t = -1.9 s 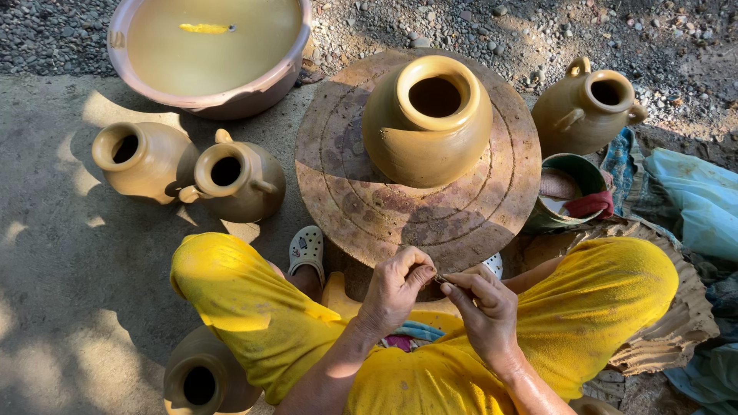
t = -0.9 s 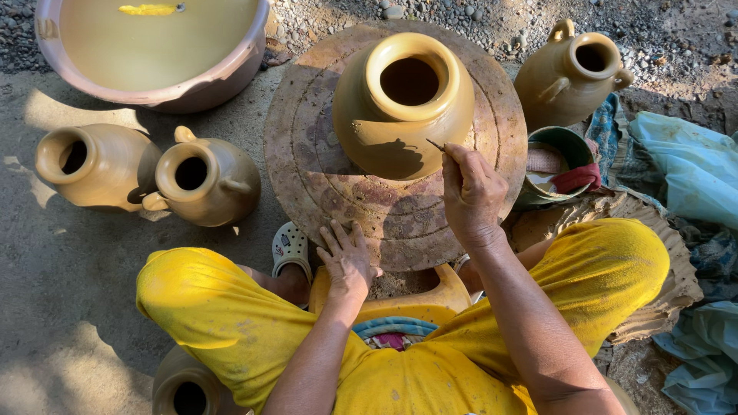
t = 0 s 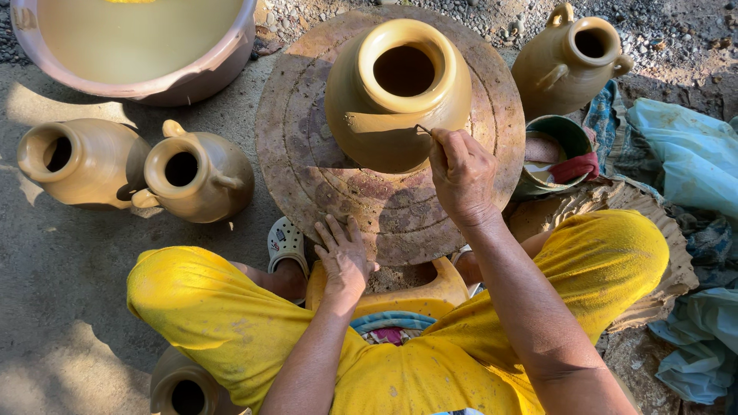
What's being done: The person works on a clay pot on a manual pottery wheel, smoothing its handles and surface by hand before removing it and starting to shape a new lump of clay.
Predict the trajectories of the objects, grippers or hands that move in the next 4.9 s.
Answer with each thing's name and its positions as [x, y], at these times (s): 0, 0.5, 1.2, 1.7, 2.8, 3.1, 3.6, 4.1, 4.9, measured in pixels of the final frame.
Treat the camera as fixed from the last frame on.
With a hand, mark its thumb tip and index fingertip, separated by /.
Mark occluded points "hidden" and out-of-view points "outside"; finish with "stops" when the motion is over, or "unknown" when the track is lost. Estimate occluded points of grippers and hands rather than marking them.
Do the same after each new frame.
thin scoring stick: [423, 129] [422, 141] [433, 163] [435, 155] [431, 161] [432, 154] [431, 134] [496, 172] [478, 168]
left hand: [380, 266]/[347, 216] [378, 268]/[349, 215] [378, 266]/[348, 215] [379, 265]/[348, 213] [376, 263]/[347, 211] [362, 252]/[347, 207] [366, 261]/[347, 210] [310, 246]/[316, 197] [316, 228]/[287, 221]
right hand: [435, 138]/[439, 135] [433, 144]/[437, 154] [445, 169]/[447, 171] [443, 170]/[444, 170] [440, 171]/[441, 174] [436, 162]/[433, 169] [441, 141]/[441, 152] [509, 179]/[501, 173] [486, 174]/[478, 175]

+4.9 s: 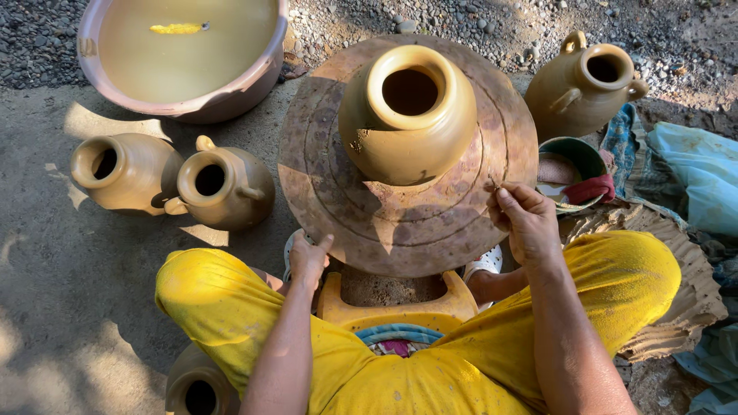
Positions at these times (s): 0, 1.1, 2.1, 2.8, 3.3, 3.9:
thin scoring stick: [494, 184] [445, 152] [439, 146] [434, 147] [448, 162] [439, 173]
left hand: [335, 238]/[308, 230] [353, 257]/[317, 242] [344, 256]/[303, 232] stops
right hand: [501, 191]/[493, 191] [453, 167]/[453, 153] [448, 158]/[447, 147] [445, 161]/[444, 157] [455, 172]/[451, 171] [451, 185]/[449, 180]

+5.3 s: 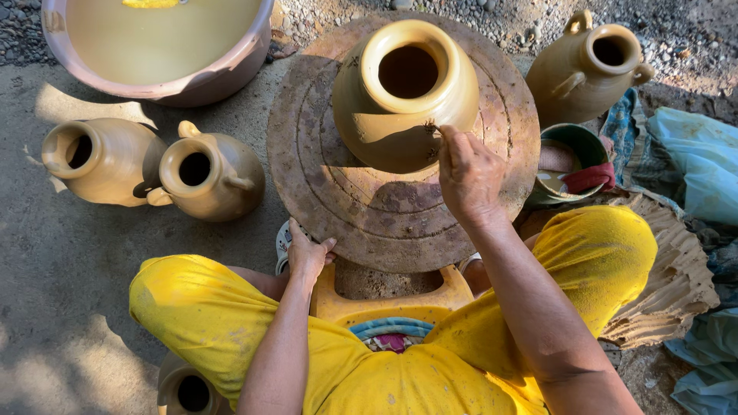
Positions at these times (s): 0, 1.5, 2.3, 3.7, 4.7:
thin scoring stick: [434, 127] [488, 212] [453, 173] [421, 125] [427, 130]
left hand: [332, 241]/[289, 218] [302, 210]/[272, 213] [324, 215]/[288, 228] [334, 225]/[293, 226] [336, 226]/[293, 226]
right hand: [444, 136]/[445, 130] [511, 208]/[500, 208] [468, 179]/[459, 175] [431, 134]/[433, 130] [435, 134]/[436, 134]

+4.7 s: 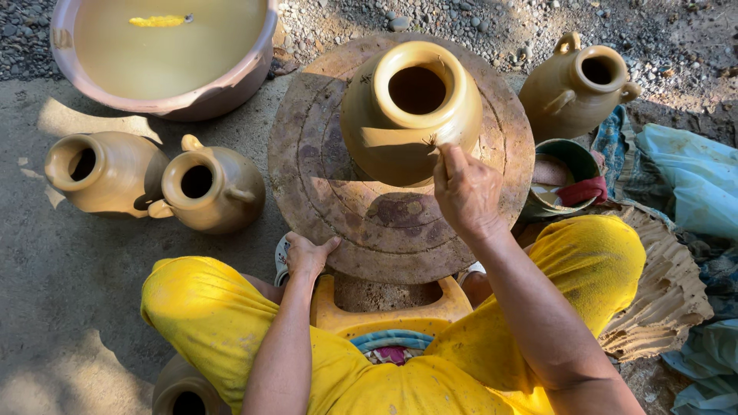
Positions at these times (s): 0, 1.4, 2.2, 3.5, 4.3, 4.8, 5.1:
round pottery wheel: [401, 161] [402, 157] [401, 161] [386, 156] stops
thin scoring stick: [435, 145] [433, 177] hidden hidden hidden hidden hidden
handful of soft clay: hidden hidden hidden [599, 272] [548, 281] [559, 308] [659, 310]
left hand: [339, 239]/[296, 239] [338, 237]/[299, 239] [341, 251]/[301, 244] [342, 301]/[337, 276] [346, 311]/[341, 283] [346, 312]/[343, 282] [355, 313]/[348, 288]
right hand: [443, 149]/[443, 149] [440, 184]/[438, 180] [429, 211]/[426, 213] [589, 313]/[607, 303] [526, 293]/[540, 293] [539, 319]/[551, 316] [704, 329]/[657, 304]

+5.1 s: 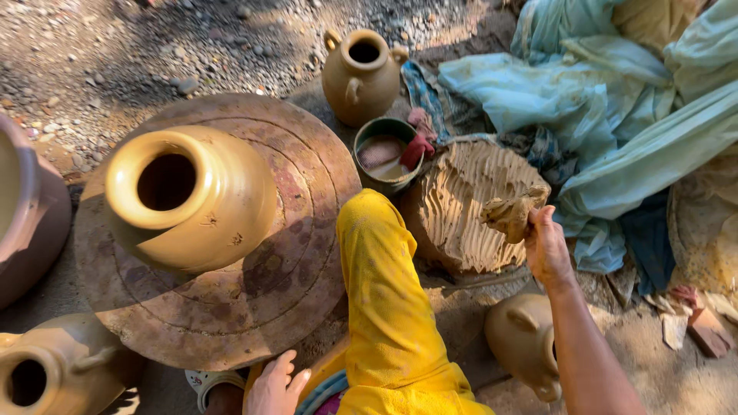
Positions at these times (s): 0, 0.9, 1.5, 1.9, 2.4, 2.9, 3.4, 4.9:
handful of soft clay: [511, 216] [286, 296] [302, 274] [301, 318] [265, 401] [263, 412] [279, 400] [268, 360]
left hand: [307, 374]/[289, 354] [219, 311]/[278, 271] [234, 286]/[292, 249] [253, 319]/[288, 279] [225, 378]/[243, 330] [293, 370]/[289, 321] outside/[240, 329] [309, 343]/[284, 333]
right hand: [547, 207]/[512, 207] [450, 244]/[466, 214] [442, 255]/[449, 242] [471, 252]/[475, 231] [358, 383]/[324, 335] [331, 384]/[293, 291] [303, 407]/[284, 307] [312, 356]/[308, 331]

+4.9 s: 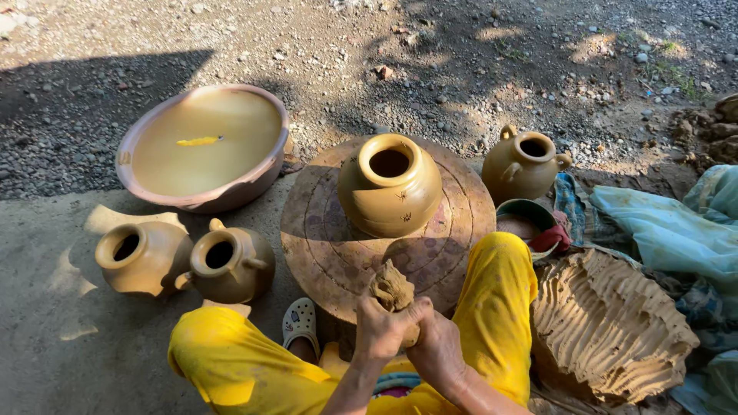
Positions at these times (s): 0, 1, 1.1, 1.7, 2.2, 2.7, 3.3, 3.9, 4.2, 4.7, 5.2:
handful of soft clay: [393, 295] [444, 304] [438, 309] [424, 286] [454, 283] [442, 259] [426, 267] [425, 277] [430, 276] [443, 283] [458, 270]
left hand: [423, 303]/[405, 290] [469, 341]/[462, 309] [470, 349]/[452, 288] [457, 331]/[447, 308] [458, 333]/[431, 262] [450, 328]/[445, 278] [453, 315]/[438, 291] [452, 323]/[437, 273] [464, 328]/[445, 253] [464, 354]/[453, 289] [479, 335]/[468, 289]
right hand: [404, 332]/[411, 309] [447, 319]/[433, 232] [419, 328]/[409, 255] [407, 313]/[392, 244] [443, 242]/[442, 196] [419, 246]/[428, 199] [408, 297]/[407, 242] [386, 295]/[390, 258] [391, 296]/[384, 262] [411, 251]/[400, 217] [453, 222]/[434, 184]

